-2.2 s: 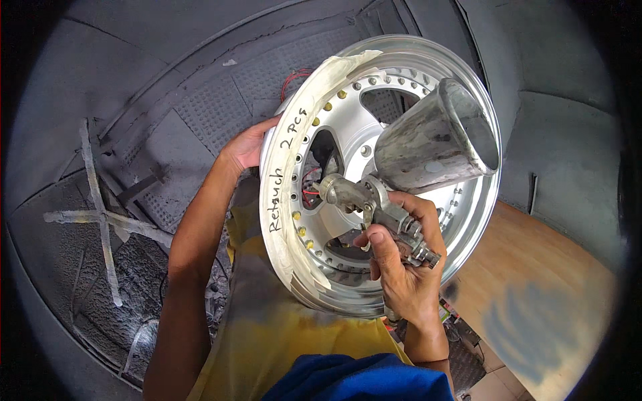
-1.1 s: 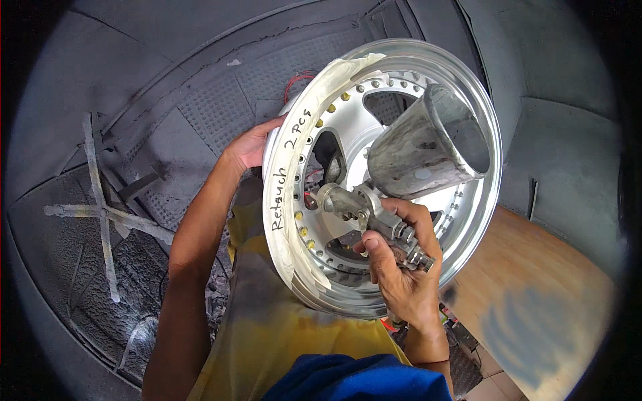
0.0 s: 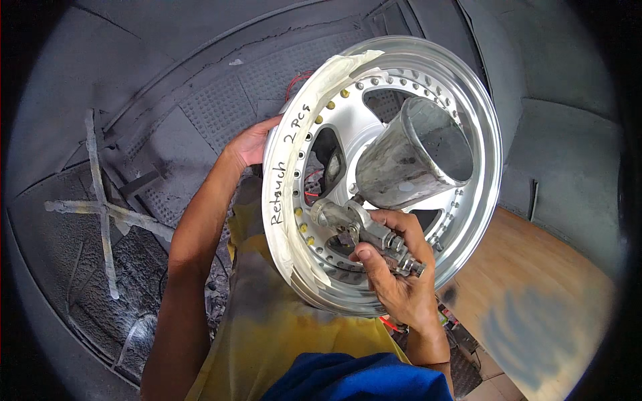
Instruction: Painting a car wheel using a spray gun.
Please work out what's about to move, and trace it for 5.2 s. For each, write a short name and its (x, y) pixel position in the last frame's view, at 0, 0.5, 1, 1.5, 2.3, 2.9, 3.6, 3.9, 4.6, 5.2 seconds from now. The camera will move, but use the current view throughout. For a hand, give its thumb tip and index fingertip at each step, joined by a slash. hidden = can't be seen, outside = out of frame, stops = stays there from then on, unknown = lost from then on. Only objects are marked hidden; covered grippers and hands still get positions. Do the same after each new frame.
silver alloy car wheel: (381, 176) (381, 176) (381, 175) (381, 174) (403, 188) (403, 188) (403, 188) (403, 188) (403, 188) (366, 157)
metal spray gun with paint cup: (383, 200) (396, 196) (389, 202) (390, 198) (438, 247) (442, 239) (430, 224) (434, 223) (430, 221) (394, 184)
right hand: (355, 249)/(369, 221) (367, 244)/(382, 216) (362, 248)/(374, 222) (362, 245)/(376, 219) (407, 305)/(425, 268) (410, 295)/(430, 262) (402, 280)/(413, 244) (405, 276)/(416, 242) (399, 277)/(409, 242) (367, 233)/(378, 205)

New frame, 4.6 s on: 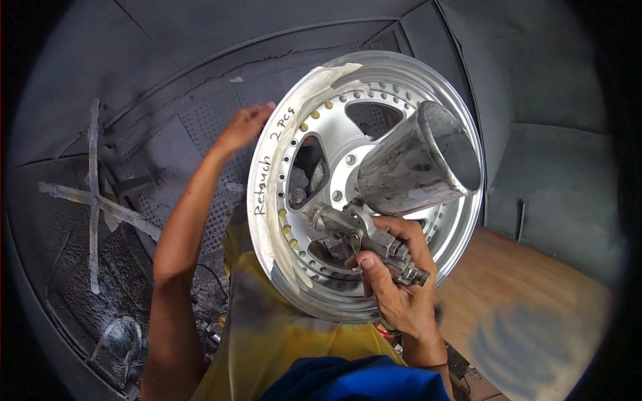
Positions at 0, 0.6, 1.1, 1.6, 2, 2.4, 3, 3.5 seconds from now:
silver alloy car wheel: (366, 185) (345, 166) (355, 177) (357, 182) (352, 182) (349, 183) (352, 181) (354, 180)
metal spray gun with paint cup: (385, 206) (358, 180) (360, 177) (365, 179) (368, 177) (369, 176) (368, 178) (374, 174)
left hand: (271, 111)/(272, 118) (272, 125)/(280, 131) (274, 130)/(290, 137) (277, 133)/(291, 145) stops
right hand: (356, 256)/(369, 228) (333, 221)/(346, 199) (335, 219)/(349, 195) (340, 221)/(352, 199) (342, 214)/(353, 195) (345, 213)/(359, 194) (343, 218)/(356, 197) (349, 211)/(361, 192)

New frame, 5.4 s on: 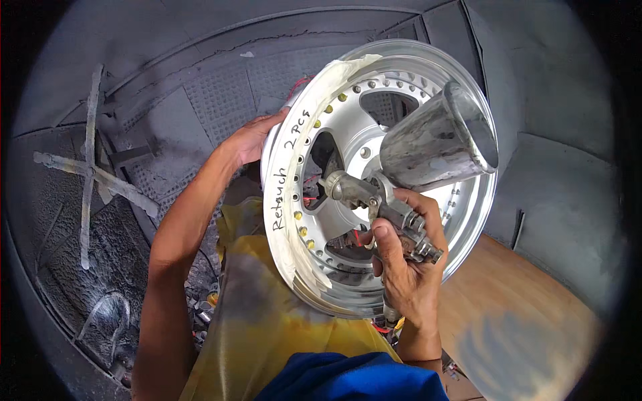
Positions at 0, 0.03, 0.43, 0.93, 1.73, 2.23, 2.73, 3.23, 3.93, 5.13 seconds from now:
metal spray gun with paint cup: (405, 181) (403, 183) (405, 181) (427, 174) (394, 187) (412, 180) (406, 187) (400, 186) (390, 192) (399, 184)
right hand: (374, 224)/(388, 201) (372, 227)/(386, 203) (372, 227)/(385, 202) (402, 214)/(414, 188) (366, 230)/(379, 205) (384, 221)/(392, 199) (380, 231)/(393, 203) (375, 226)/(387, 201) (364, 240)/(375, 214) (373, 226)/(385, 201)

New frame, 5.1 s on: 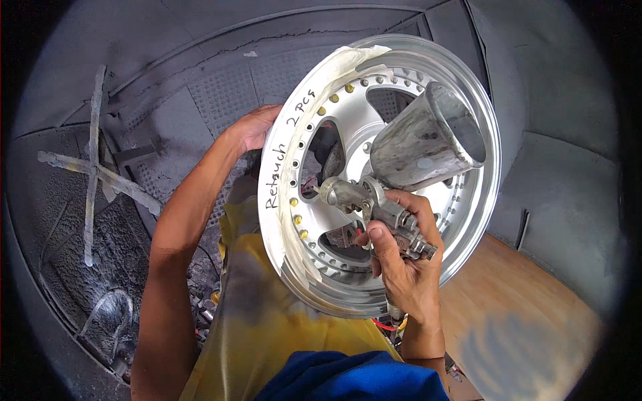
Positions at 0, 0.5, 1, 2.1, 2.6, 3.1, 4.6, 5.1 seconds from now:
metal spray gun with paint cup: (396, 182) (389, 195) (405, 182) (394, 183) (392, 184) (391, 184) (395, 179) (411, 177)
left hand: (293, 104)/(305, 115) (294, 105)/(307, 115) (293, 104)/(307, 114) (291, 98)/(305, 109) (291, 102)/(303, 113) (291, 103)/(304, 111) (281, 123)/(294, 130) (280, 122)/(298, 128)
right hand: (370, 224)/(383, 199) (362, 243)/(374, 216) (377, 225)/(390, 199) (363, 235)/(378, 209) (366, 229)/(379, 205) (364, 232)/(377, 203) (363, 222)/(378, 196) (380, 219)/(391, 195)

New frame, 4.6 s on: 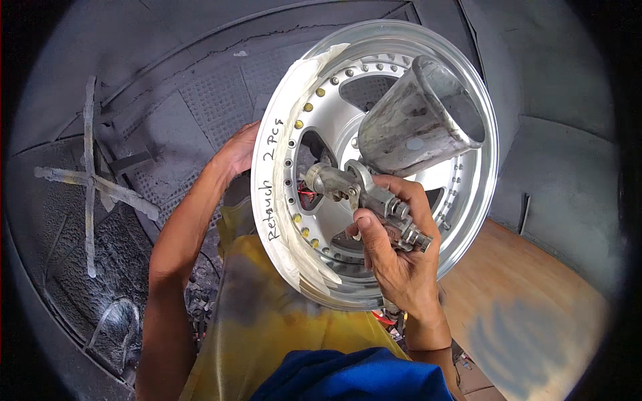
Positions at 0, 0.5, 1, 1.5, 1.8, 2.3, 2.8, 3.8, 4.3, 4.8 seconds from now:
metal spray gun with paint cup: (387, 166) (404, 163) (397, 173) (404, 169) (405, 168) (388, 167) (389, 174) (393, 198) (410, 170) (407, 172)
left hand: (273, 120)/(287, 127) (271, 120)/(291, 124) (273, 121)/(292, 125) (275, 119)/(293, 124) (274, 117)/(293, 122) (275, 103)/(291, 108) (280, 103)/(294, 105) (281, 111)/(293, 111) stops
right hand: (357, 214)/(372, 185) (375, 209)/(386, 183) (369, 220)/(380, 195) (377, 212)/(389, 187) (382, 209)/(394, 181) (362, 219)/(374, 192) (366, 224)/(376, 198) (369, 248)/(380, 219) (386, 212)/(399, 183) (385, 215)/(396, 187)

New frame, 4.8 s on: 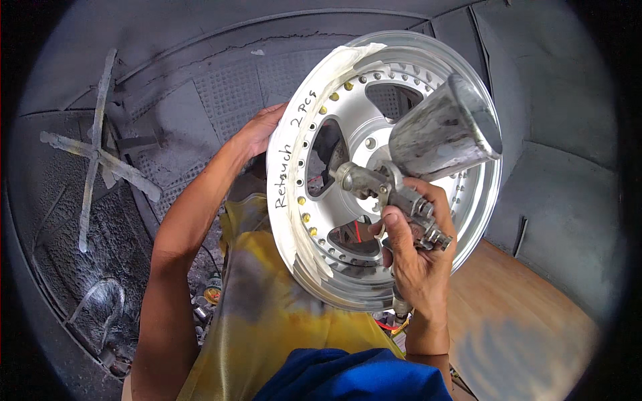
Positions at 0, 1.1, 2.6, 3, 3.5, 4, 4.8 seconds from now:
silver alloy car wheel: (384, 170) (381, 168) (407, 136) (401, 140) stops
metal spray gun with paint cup: (412, 171) (427, 194) (172, 228) (191, 225) outside outside outside
left hand: (291, 104)/(308, 108) (284, 118)/(292, 118) (273, 81)/(272, 92) (189, 109)/(196, 108) (156, 153)/(175, 121) (103, 17)/(100, 22) (146, 66)/(164, 54)
right hand: (387, 210)/(399, 187) (385, 233)/(402, 213) (150, 175)/(166, 205) (155, 193)/(171, 199) (144, 37)/(191, 7) (124, 59)/(151, 31) (132, 6)/outside

